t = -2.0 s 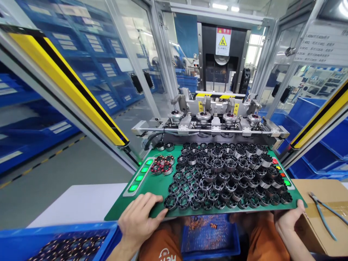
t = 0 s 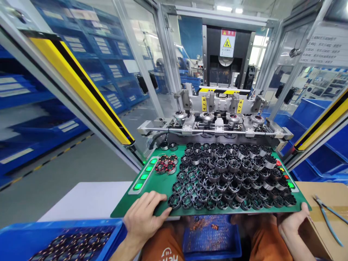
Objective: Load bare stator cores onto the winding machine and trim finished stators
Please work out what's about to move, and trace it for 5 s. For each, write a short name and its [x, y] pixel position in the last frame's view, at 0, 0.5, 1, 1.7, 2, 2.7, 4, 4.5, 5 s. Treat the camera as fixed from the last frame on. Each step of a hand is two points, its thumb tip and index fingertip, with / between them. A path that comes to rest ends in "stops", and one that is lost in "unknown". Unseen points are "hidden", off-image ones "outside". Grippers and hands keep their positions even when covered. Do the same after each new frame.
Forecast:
left hand: [172, 206]/[165, 200] [171, 207]/[165, 200] [171, 206]/[165, 200] [190, 208]/[174, 182] [189, 204]/[175, 184] [188, 204]/[176, 183] [183, 211]/[170, 189] [183, 210]/[169, 195] [181, 217]/[166, 204]

